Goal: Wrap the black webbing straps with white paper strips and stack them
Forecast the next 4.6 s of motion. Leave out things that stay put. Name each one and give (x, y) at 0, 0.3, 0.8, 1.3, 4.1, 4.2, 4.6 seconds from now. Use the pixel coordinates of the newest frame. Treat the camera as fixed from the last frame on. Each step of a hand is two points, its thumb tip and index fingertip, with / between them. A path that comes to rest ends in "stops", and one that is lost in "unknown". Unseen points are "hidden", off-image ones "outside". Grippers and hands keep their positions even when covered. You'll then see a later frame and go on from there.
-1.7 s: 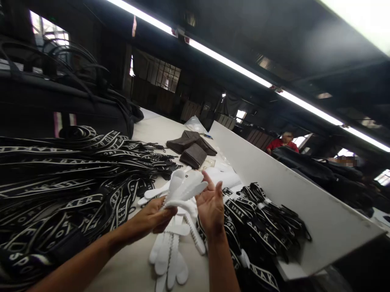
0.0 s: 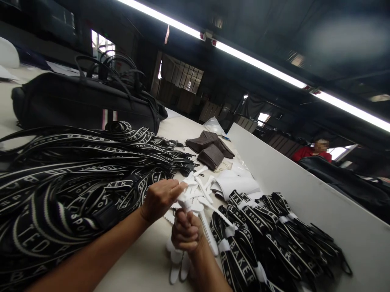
bunch of white paper strips: (185, 203) (206, 192) (192, 200) (191, 208) stops
left hand: (177, 184)/(178, 183) (174, 172)/(171, 170) (179, 186)/(178, 182) (170, 179)/(171, 174) unknown
right hand: (190, 217)/(183, 230) (199, 203)/(194, 207) (208, 197)/(205, 196) unknown

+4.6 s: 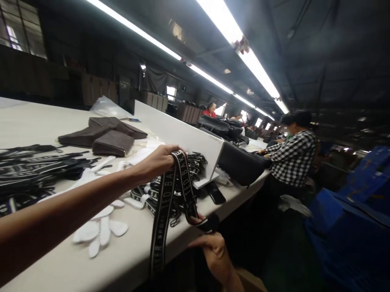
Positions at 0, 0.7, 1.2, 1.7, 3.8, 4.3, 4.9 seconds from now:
black lettered webbing strap: (174, 191) (195, 190) (194, 195) (191, 187) (179, 199) (154, 197) (131, 178)
left hand: (187, 160)/(189, 158) (205, 161)/(221, 160) (202, 156)/(215, 154) (190, 138)/(197, 136) unknown
right hand: (199, 238)/(190, 248) (197, 201)/(194, 187) (199, 221)/(195, 217) (203, 221)/(191, 229) (183, 179)/(180, 175) (165, 170)/(165, 171) (133, 168)/(136, 171)

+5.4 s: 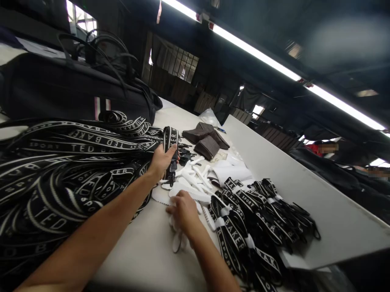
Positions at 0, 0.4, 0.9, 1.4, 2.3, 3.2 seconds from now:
black lettered webbing strap: (170, 152) (174, 156) (193, 187) (191, 188) (204, 194) (196, 187)
white paper strip: hidden (182, 190) (202, 190) (219, 199) (228, 186) (208, 189)
left hand: (178, 142)/(175, 147) (184, 152)/(179, 155) (200, 177)/(199, 179) (202, 175)/(199, 178) (212, 183)/(213, 186) (205, 181)/(203, 177)
right hand: (170, 204)/(171, 203) (182, 195)/(178, 200) (202, 187)/(199, 193) (227, 179)/(222, 179) (222, 181)/(221, 186) (206, 186)/(205, 188)

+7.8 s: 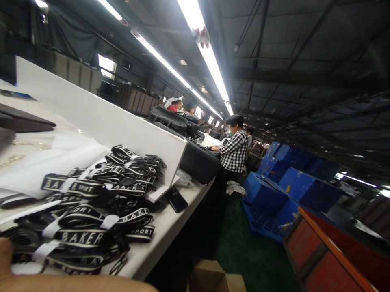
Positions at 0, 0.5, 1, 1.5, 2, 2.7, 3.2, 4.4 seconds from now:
black lettered webbing strap: hidden hidden outside outside (133, 164) (130, 169) stops
white paper strip: hidden hidden outside outside (126, 158) (128, 165) stops

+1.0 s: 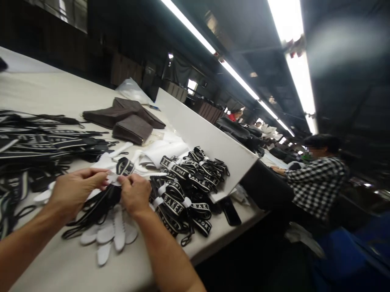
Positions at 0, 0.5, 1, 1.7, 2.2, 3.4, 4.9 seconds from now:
black lettered webbing strap: (107, 193) (108, 181) (206, 162) (203, 165) stops
white paper strip: (114, 178) (112, 165) (203, 156) (203, 162) (203, 162) (203, 162) hidden
black lettered webbing strap: hidden hidden hidden hidden outside hidden (211, 152)
white paper strip: hidden hidden hidden (116, 184) (126, 168) (170, 144) hidden
right hand: (118, 177)/(119, 183) (112, 171)/(108, 165) (205, 148)/(210, 146) (107, 177)/(111, 185) (121, 167)/(121, 174) (173, 131)/(159, 125) unknown

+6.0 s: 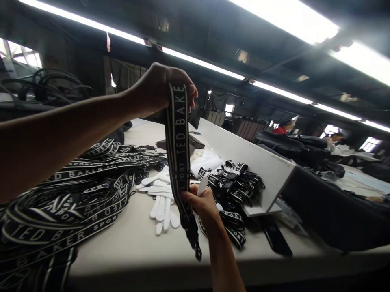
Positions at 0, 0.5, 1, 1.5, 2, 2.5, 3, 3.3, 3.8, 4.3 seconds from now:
black lettered webbing strap: (179, 154) (173, 177) (197, 198) (197, 196) (190, 199) (169, 177) (174, 186) (177, 197) (167, 187) (163, 184)
white paper strip: (203, 185) (209, 198) (235, 175) (226, 186) (223, 182) (187, 190) (192, 166) (189, 171) (185, 181) (182, 180)
left hand: (197, 96)/(197, 98) (168, 120)/(169, 122) (193, 209)/(206, 199) unknown
right hand: (183, 192)/(184, 195) (182, 205)/(180, 207) (207, 182)/(206, 178) (204, 176)/(205, 177) (204, 173)/(206, 176) (183, 177)/(186, 183) (184, 172)/(184, 175) (185, 175)/(185, 181) (175, 178)/(178, 179) (173, 179)/(179, 177)

